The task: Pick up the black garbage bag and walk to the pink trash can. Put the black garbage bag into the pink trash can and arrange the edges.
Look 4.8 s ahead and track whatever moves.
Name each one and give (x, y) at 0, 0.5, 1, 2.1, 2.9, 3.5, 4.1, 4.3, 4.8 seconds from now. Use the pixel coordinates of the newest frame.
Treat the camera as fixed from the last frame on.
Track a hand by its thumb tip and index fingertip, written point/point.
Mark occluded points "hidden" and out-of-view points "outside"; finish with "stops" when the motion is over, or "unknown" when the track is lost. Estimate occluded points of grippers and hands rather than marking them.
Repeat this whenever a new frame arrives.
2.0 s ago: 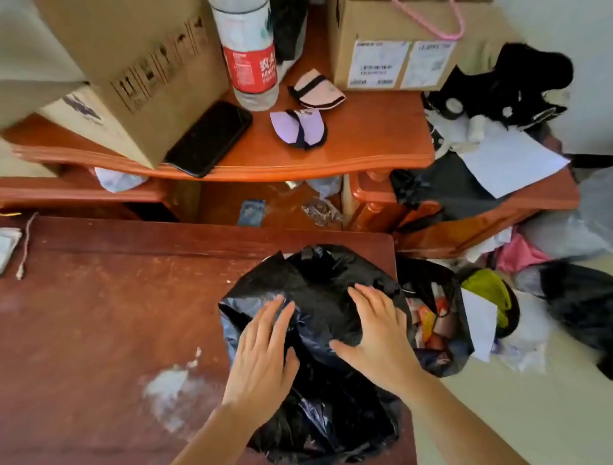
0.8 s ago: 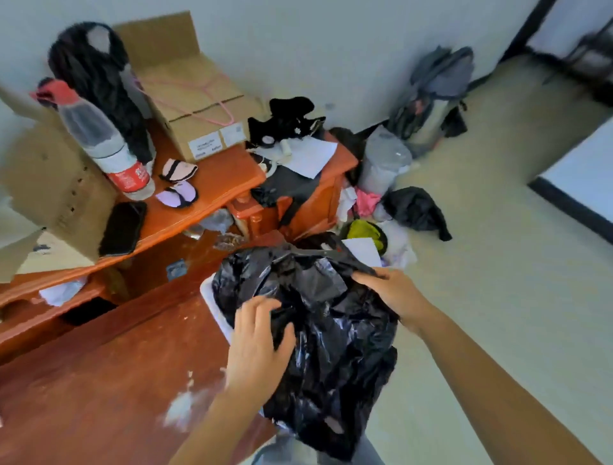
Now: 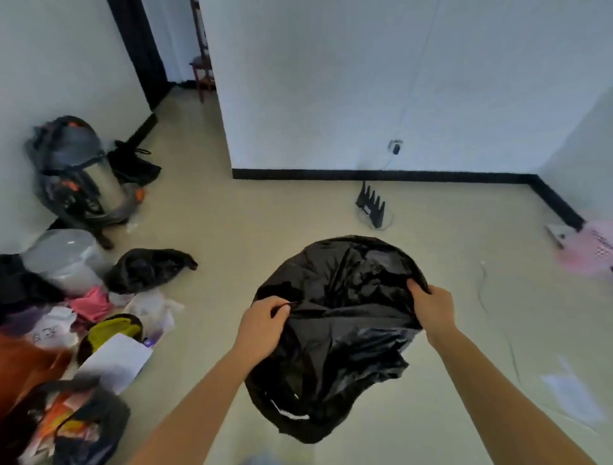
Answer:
black garbage bag: (335, 331) (478, 214) (570, 173) outside outside (609, 243) outside outside outside
left hand: (288, 304)/(294, 303) (491, 225)/(482, 211) (574, 150)/(572, 157) outside (611, 217)/outside (607, 229)/outside (611, 217)/outside (609, 219)/outside (600, 226)/(602, 228)
right hand: (408, 280)/(409, 304) (520, 201)/(513, 209) (609, 148)/(595, 159) outside outside outside outside outside outside

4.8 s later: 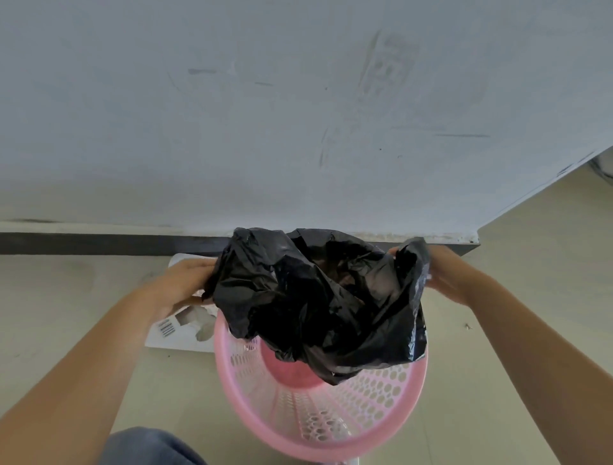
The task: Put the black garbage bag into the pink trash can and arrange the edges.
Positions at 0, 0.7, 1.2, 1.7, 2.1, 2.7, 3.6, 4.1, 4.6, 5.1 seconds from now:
black garbage bag: (321, 297) (333, 310) (321, 326) (314, 317) (310, 320) (316, 317) (304, 318) (308, 330) (309, 329) (304, 330)
left hand: (224, 273)/(237, 280) (333, 375)/(336, 352) (267, 459)/(299, 464) (259, 455)/(274, 421) (240, 341)/(197, 309) (232, 342)/(238, 340) (271, 361)/(249, 351) (286, 323)/(287, 296) (215, 305)/(254, 307) (232, 326)/(230, 302)
right hand: (392, 257)/(387, 263) (438, 358)/(441, 359) (426, 398)/(434, 421) (419, 383)/(421, 396) (391, 306)/(411, 275) (396, 312)/(417, 272) (352, 336)/(353, 311) (401, 271)/(400, 250) (387, 327)/(375, 327) (380, 308)/(381, 290)

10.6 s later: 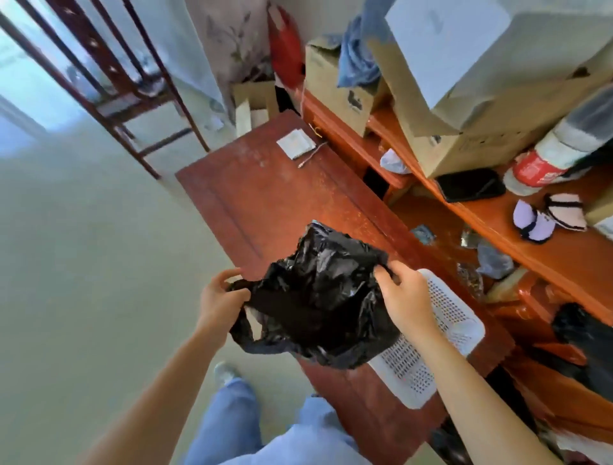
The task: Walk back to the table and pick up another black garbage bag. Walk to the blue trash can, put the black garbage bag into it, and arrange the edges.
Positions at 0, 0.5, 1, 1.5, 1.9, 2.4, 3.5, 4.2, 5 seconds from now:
black garbage bag: (316, 299) (17, 272) outside outside outside outside outside outside outside
left hand: (249, 298)/(247, 275) outside outside outside outside outside outside outside outside
right hand: (376, 266)/(378, 287) (66, 217)/(56, 218) outside outside outside outside outside outside outside

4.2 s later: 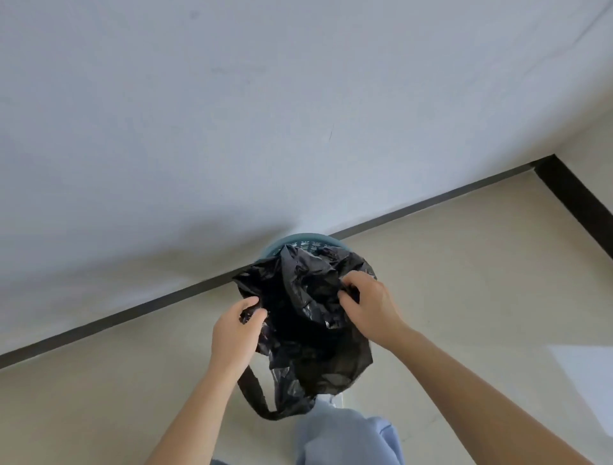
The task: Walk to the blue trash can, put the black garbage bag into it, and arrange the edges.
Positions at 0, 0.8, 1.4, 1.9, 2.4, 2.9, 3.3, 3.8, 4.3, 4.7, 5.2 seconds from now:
black garbage bag: (306, 324) (303, 301) (291, 305) (297, 287) (301, 289) (308, 290) (312, 299) (308, 302) (312, 299) stops
left hand: (264, 306)/(261, 294) (244, 309)/(259, 283) (218, 301)/(245, 283) (243, 287)/(242, 262) (240, 264)/(252, 256) (316, 324)/(311, 320) (303, 366)/(304, 364) (281, 372)/(288, 359) (255, 316)/(262, 316) (261, 296)/(249, 274) (262, 312)/(254, 269)
right hand: (341, 290)/(343, 294) (385, 265)/(382, 270) (330, 250)/(322, 251) (339, 229)/(323, 230) (363, 225)/(353, 224) (378, 295)/(371, 289) (380, 329)/(378, 334) (368, 323)/(370, 336) (358, 319)/(367, 325) (376, 276)/(380, 260) (340, 301)/(337, 287)

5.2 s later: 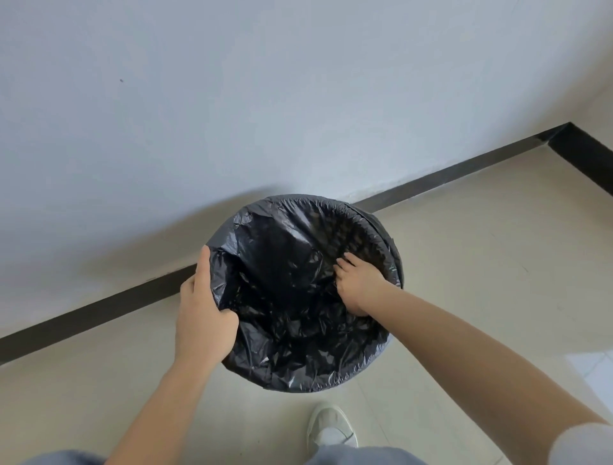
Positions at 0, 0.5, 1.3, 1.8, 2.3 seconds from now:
left hand: (222, 312)/(205, 243) (221, 311)/(205, 246) (224, 313)/(200, 250) (244, 335)/(194, 285) (244, 323)/(248, 316)
right hand: (342, 293)/(336, 276) (373, 229)/(356, 249) (339, 247)/(319, 206) (365, 316)/(372, 300) (355, 311)/(355, 302)

